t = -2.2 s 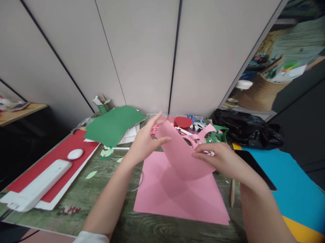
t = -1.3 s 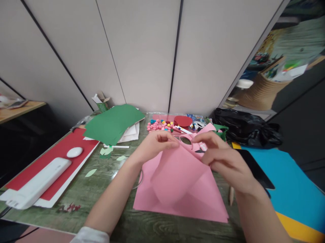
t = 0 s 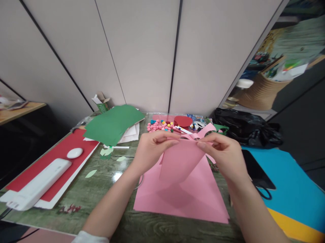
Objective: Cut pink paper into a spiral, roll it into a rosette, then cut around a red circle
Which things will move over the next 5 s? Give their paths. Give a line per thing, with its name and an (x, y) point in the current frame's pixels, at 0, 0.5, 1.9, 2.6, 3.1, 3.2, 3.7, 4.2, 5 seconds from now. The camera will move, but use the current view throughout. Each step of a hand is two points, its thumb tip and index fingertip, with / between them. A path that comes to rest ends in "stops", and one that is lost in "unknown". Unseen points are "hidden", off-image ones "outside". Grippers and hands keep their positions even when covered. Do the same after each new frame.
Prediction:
left hand: (178, 141)/(179, 138) (175, 139)/(176, 136) (173, 138)/(176, 135) (176, 139)/(178, 137) (176, 140)/(179, 136) (176, 140)/(178, 136) (173, 137)/(176, 134) stops
right hand: (197, 142)/(198, 145) (198, 143)/(199, 142) (205, 142)/(210, 146) (202, 140)/(204, 145) (201, 140)/(204, 145) (201, 141)/(204, 145) (206, 141)/(209, 147) (197, 142)/(198, 144) (203, 141)/(206, 144)

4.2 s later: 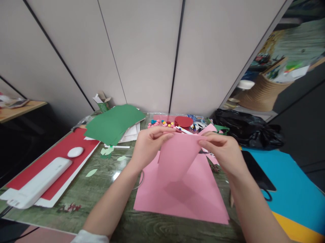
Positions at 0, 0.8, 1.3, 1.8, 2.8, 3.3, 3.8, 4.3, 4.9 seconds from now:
folded pink paper sheet: (177, 157) (179, 159) (177, 157) (181, 157) (181, 153) (181, 153) (181, 152) (180, 155) (179, 165)
left hand: (173, 134)/(175, 131) (174, 136)/(176, 133) (171, 132)/(172, 129) (172, 134)/(172, 129) (173, 139)/(170, 139) (173, 137)/(170, 139) (175, 140)/(172, 141) (179, 142)/(179, 144) (188, 150)/(189, 151)
right hand: (198, 142)/(199, 144) (204, 141)/(208, 145) (196, 141)/(203, 150) (199, 141)/(207, 150) (202, 142)/(204, 147) (200, 142)/(200, 139) (202, 145)/(204, 148) (195, 145)/(194, 147) (190, 150)/(190, 151)

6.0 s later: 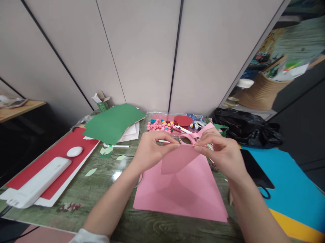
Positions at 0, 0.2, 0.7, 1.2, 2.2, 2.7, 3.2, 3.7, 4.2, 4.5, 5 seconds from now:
folded pink paper sheet: (178, 158) (179, 159) (183, 153) (181, 151) (184, 157) (183, 155) (181, 154) (181, 147) (183, 149) (183, 149) (185, 146)
left hand: (179, 145)/(179, 147) (179, 145)/(179, 146) (174, 142)/(174, 144) (171, 139)/(169, 142) (167, 130)/(165, 133) (166, 129)/(163, 131) (164, 128)/(160, 130) (166, 131)/(162, 122) (169, 134)/(160, 130) (167, 131)/(167, 132) (169, 140)/(173, 123)
right hand: (195, 147)/(198, 149) (196, 146)/(199, 149) (200, 145)/(203, 147) (202, 142)/(204, 144) (196, 138)/(198, 145) (195, 137)/(197, 144) (193, 140)/(196, 146) (196, 137)/(199, 143) (200, 137)/(204, 142) (200, 136)/(204, 141) (200, 135)/(202, 140)

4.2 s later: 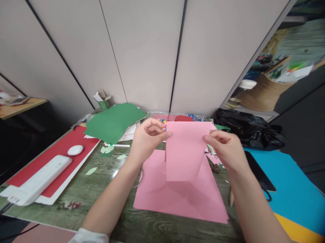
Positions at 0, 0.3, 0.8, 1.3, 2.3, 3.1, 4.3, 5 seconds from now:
folded pink paper sheet: (186, 149) (185, 149) (187, 147) (187, 143) (186, 136) (184, 133) (182, 128) (182, 128)
left hand: (172, 134)/(163, 130) (170, 132)/(170, 132) (171, 140)/(176, 123) (170, 141)/(175, 120) (172, 139)/(176, 125) (171, 141)/(173, 122) (173, 143)/(173, 119) (173, 140)/(177, 124)
right hand: (203, 138)/(207, 143) (203, 137)/(206, 142) (203, 135)/(205, 141) (202, 136)/(203, 141) (201, 134)/(200, 139) (200, 136)/(203, 144) (201, 136)/(206, 145) (200, 136)/(207, 145)

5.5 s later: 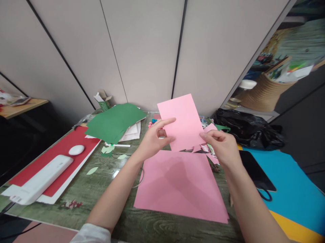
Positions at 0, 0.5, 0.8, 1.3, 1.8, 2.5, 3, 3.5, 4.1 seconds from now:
folded pink paper sheet: (181, 123) (180, 117) (184, 124) (195, 136) (188, 164) (174, 184) (171, 179) (175, 180) (182, 198)
left hand: (174, 138)/(175, 120) (175, 135)/(174, 117) (176, 139)/(178, 122) (182, 152)/(189, 129) (173, 155)/(171, 134) (166, 150)/(158, 157) (164, 149)/(155, 156) (164, 149)/(162, 160) (179, 169)/(169, 173)
right hand: (200, 134)/(206, 144) (203, 132)/(201, 135) (204, 131)/(199, 138) (212, 130)/(214, 145) (195, 150)/(204, 161) (181, 167)/(192, 175) (185, 166)/(197, 174) (190, 166)/(202, 173) (177, 174)/(190, 178)

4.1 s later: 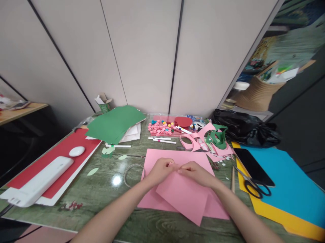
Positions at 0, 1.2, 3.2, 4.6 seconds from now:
folded pink paper sheet: (184, 193) (183, 181) (173, 161) (178, 166)
red paper circle: (183, 122) (183, 122) (180, 122) (184, 165)
left hand: (179, 165)/(170, 170) (175, 158)/(173, 165) (171, 162)/(173, 155) (175, 170)/(179, 158)
right hand: (178, 170)/(191, 174) (189, 166)/(201, 172) (183, 128)/(183, 124) (194, 156)/(193, 151)

